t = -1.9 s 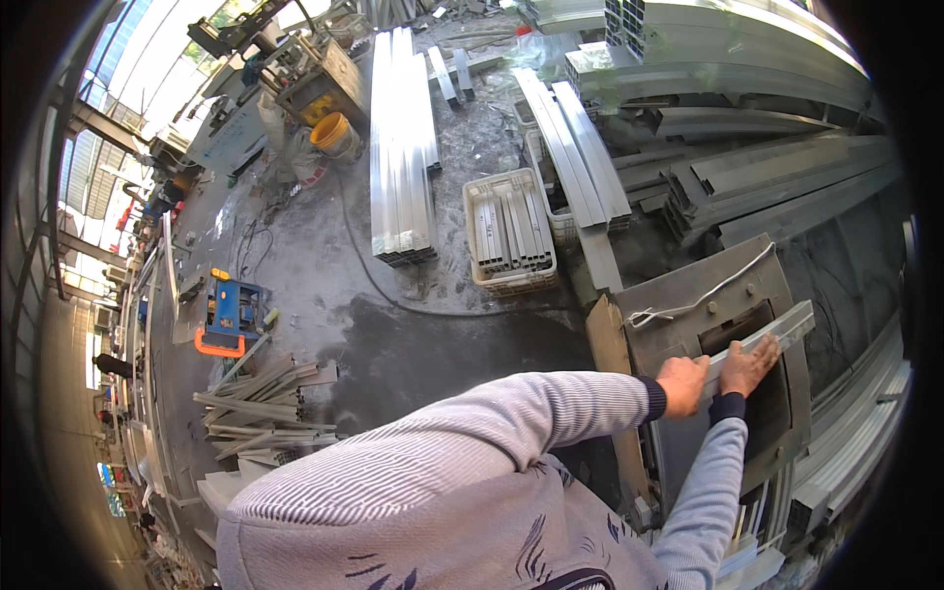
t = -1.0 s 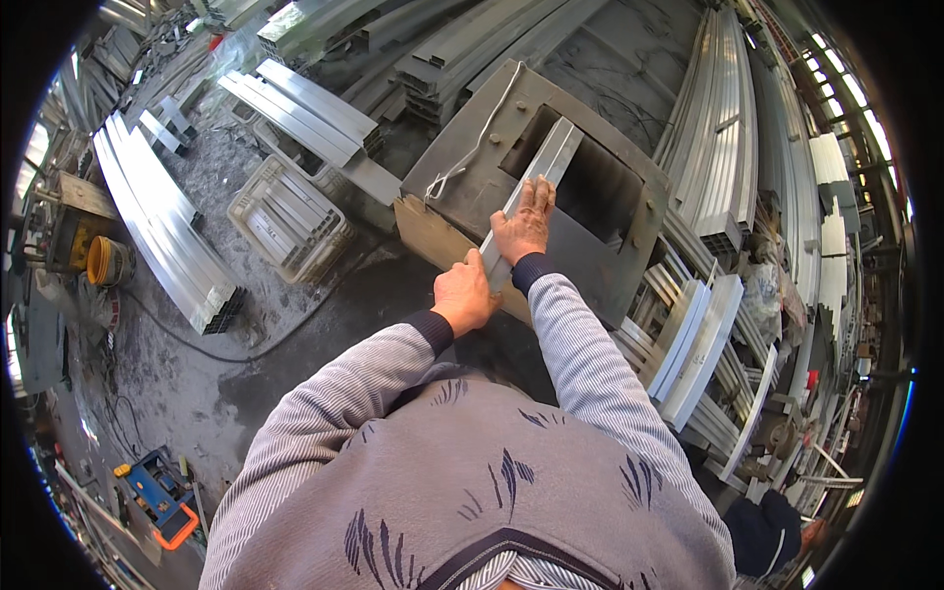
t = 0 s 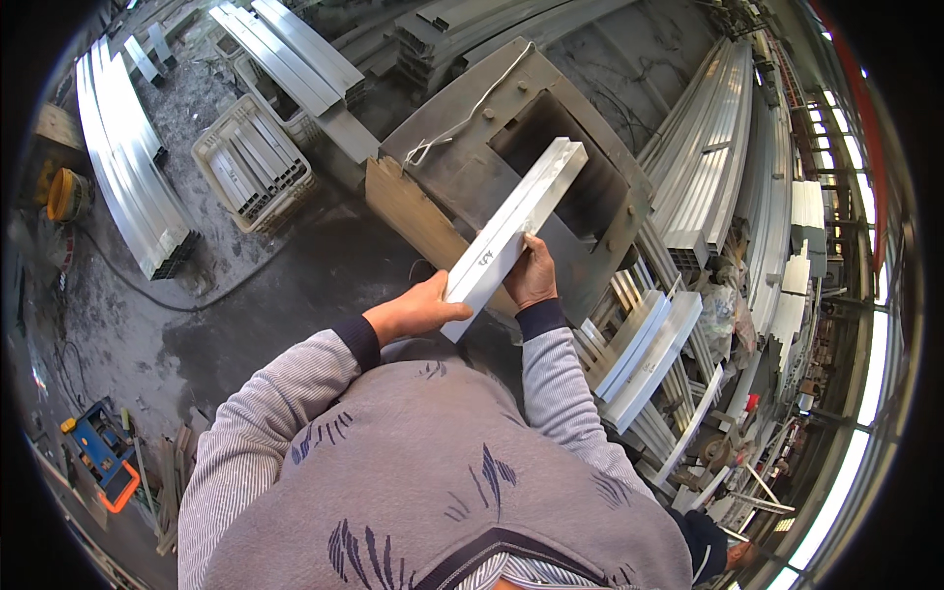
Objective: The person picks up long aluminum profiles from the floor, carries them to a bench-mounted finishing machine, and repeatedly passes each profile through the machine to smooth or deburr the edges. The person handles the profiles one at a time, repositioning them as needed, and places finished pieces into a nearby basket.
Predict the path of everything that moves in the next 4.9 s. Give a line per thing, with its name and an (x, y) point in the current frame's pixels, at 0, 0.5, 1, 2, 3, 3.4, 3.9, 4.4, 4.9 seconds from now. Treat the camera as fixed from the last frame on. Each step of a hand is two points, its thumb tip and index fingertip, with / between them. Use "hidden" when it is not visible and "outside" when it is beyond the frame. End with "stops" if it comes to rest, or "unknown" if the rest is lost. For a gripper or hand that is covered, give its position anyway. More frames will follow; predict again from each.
short aluminum profile pair: (513, 233) (546, 166) (533, 179) (504, 217) (472, 262) (477, 254) (555, 149) (537, 175) (488, 219)
left hand: (468, 313)/(454, 292) (533, 217)/(530, 227) (506, 232)/(505, 235) (473, 278)/(475, 278) (439, 309)/(433, 305) (455, 320)/(448, 314) (542, 200)/(512, 200) (507, 232)/(496, 233) (455, 285)/(449, 282)
right hand: (529, 234)/(507, 223) (538, 151)/(567, 161) (521, 162)/(564, 159) (491, 202)/(539, 193) (471, 273)/(476, 259) (462, 270)/(506, 242) (533, 144)/(563, 127) (507, 175)/(543, 154) (451, 228)/(492, 198)

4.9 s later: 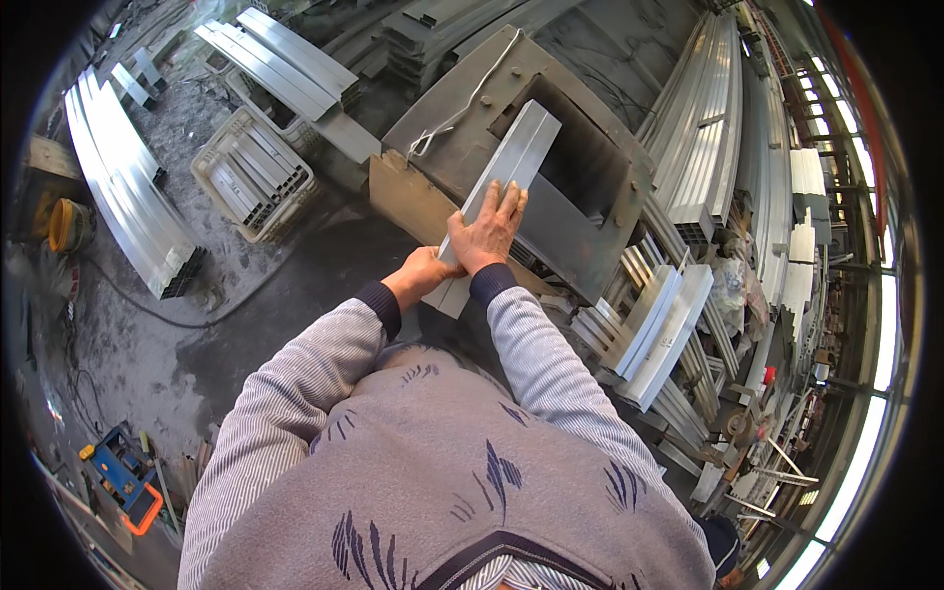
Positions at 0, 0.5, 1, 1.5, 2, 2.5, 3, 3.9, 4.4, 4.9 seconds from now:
short aluminum profile pair: (496, 204) (504, 180) (545, 138) (512, 185) (489, 215) (527, 182) (552, 120) (484, 201) (528, 145) (533, 135)
left hand: (469, 272)/(462, 270) (478, 246)/(473, 249) (533, 189)/(512, 193) (485, 249)/(476, 249) (468, 281)/(458, 278) (483, 236)/(496, 254) (524, 190)/(496, 147) (427, 301)/(402, 257) (485, 228)/(463, 182) (490, 219)/(465, 173)
right hand: (460, 215)/(498, 183) (468, 193)/(506, 163) (522, 137)/(553, 117) (478, 193)/(515, 165) (460, 221)/(495, 191) (530, 188)/(550, 163) (521, 112)/(553, 94) (430, 219)/(470, 184) (493, 145)/(527, 118) (497, 137)/(527, 108)

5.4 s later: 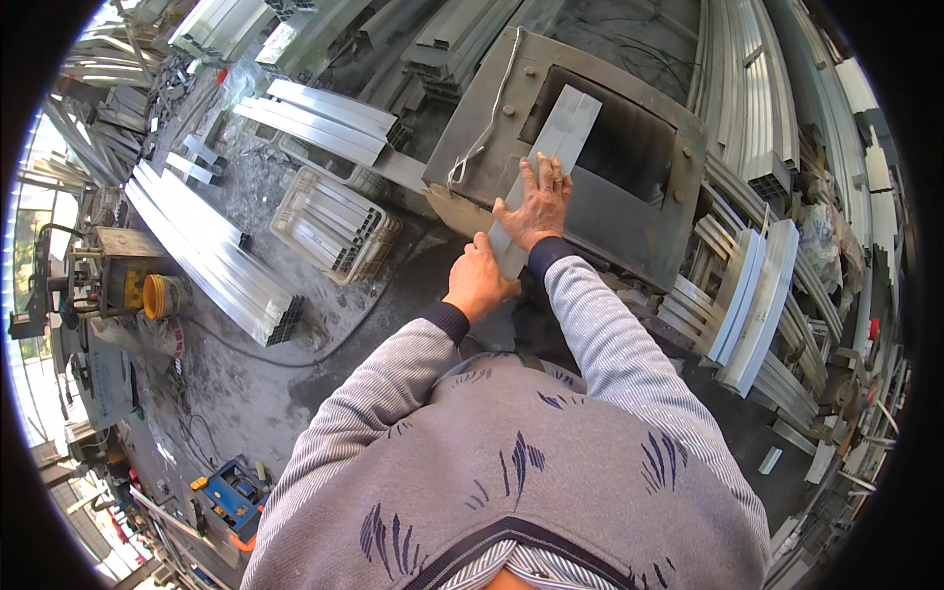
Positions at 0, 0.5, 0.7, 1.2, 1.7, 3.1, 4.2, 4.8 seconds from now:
short aluminum profile pair: (543, 177) (528, 213) (533, 200) (585, 93) (566, 143) (370, 319) (332, 341) (330, 247)
left hand: (513, 287)/(482, 247) (495, 316)/(465, 278) (496, 309)/(466, 269) (559, 171)/(523, 138) (533, 244)/(498, 204) (339, 379)/(406, 377) (368, 377)/(377, 379) (335, 312)/(318, 295)
right hand: (502, 201)/(525, 162) (483, 237)/(509, 195) (483, 227)/(507, 187) (539, 98)/(564, 74) (518, 159)/(544, 123) (432, 295)/(455, 260) (514, 186)/(523, 171) (576, 194)/(588, 179)

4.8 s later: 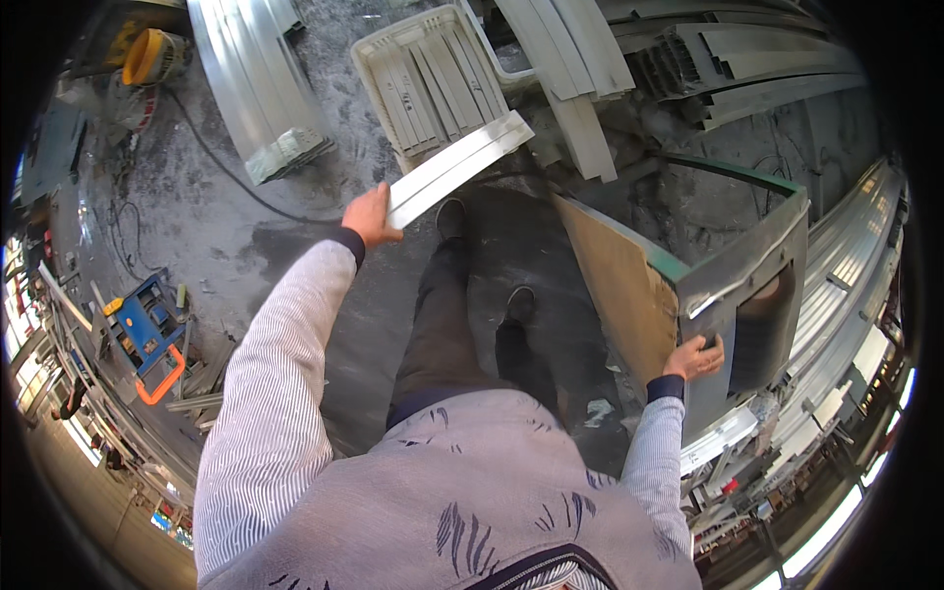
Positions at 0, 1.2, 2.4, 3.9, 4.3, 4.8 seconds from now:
short aluminum profile pair: (456, 167) (454, 113) stops
short aluminum profile pair: (714, 438) (714, 438) (714, 438) (699, 452) (694, 439) (700, 438)
left hand: (397, 232)/(384, 196) (441, 137)/(438, 102) (449, 278)/(432, 262) (473, 341)/(460, 320) (494, 392)/(483, 375) (521, 405)/(509, 386)
right hand: (703, 339)/(718, 336) (722, 379)/(737, 382) (694, 333)/(711, 333) (650, 445)/(659, 452) (665, 425)/(683, 434) (689, 434)/(685, 425)

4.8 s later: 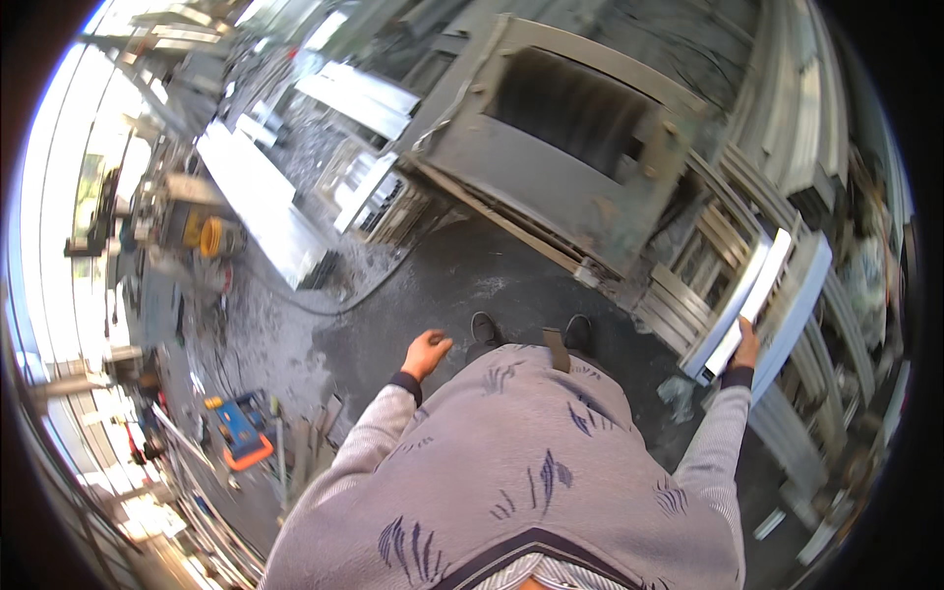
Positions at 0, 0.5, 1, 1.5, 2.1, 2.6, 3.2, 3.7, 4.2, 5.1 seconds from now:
short aluminum profile pair: (749, 305) (629, 189) (511, 193) (522, 155) (550, 111) (510, 156) (473, 203) (485, 155) (534, 67) (478, 131)
left hand: (449, 342)/(442, 334) (526, 300)/(526, 245) (496, 287)/(490, 274) (516, 227)/(518, 231) (549, 176)/(552, 180) (503, 227)/(510, 234) (476, 279)/(485, 276) (486, 243)/(491, 242) (529, 138)/(529, 146) (478, 207)/(480, 212)
right hand: (740, 316)/(737, 315) (613, 217)/(622, 207) (510, 221)/(556, 209) (528, 161)/(571, 135) (554, 109)/(585, 90) (519, 159)/(553, 134) (486, 205)/(524, 180) (490, 172)/(528, 146) (533, 84)/(565, 65) (482, 150)/(516, 125)

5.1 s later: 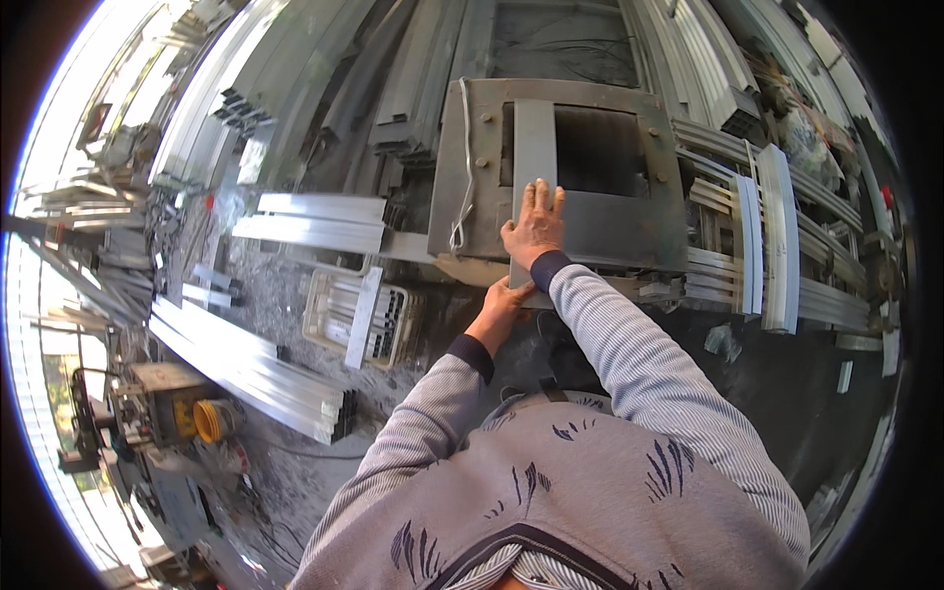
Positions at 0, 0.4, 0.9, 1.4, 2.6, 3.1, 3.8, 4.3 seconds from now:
short aluminum profile pair: (534, 202) (532, 236) (527, 225) (535, 130) (518, 229) (537, 121) (532, 226) (534, 280)
left hand: (536, 278)/(534, 282) (534, 322)/(529, 323) (528, 309)/(544, 303) (553, 192)/(504, 178) (534, 338)/(491, 308) (564, 199)/(511, 177) (547, 325)/(501, 300) (543, 371)/(503, 349)
right hand: (511, 222)/(533, 185) (509, 264)/(532, 224) (533, 241)/(544, 208) (511, 149)/(528, 117) (494, 288)/(510, 242) (515, 150)/(530, 115) (507, 280)/(523, 233) (528, 312)/(550, 276)

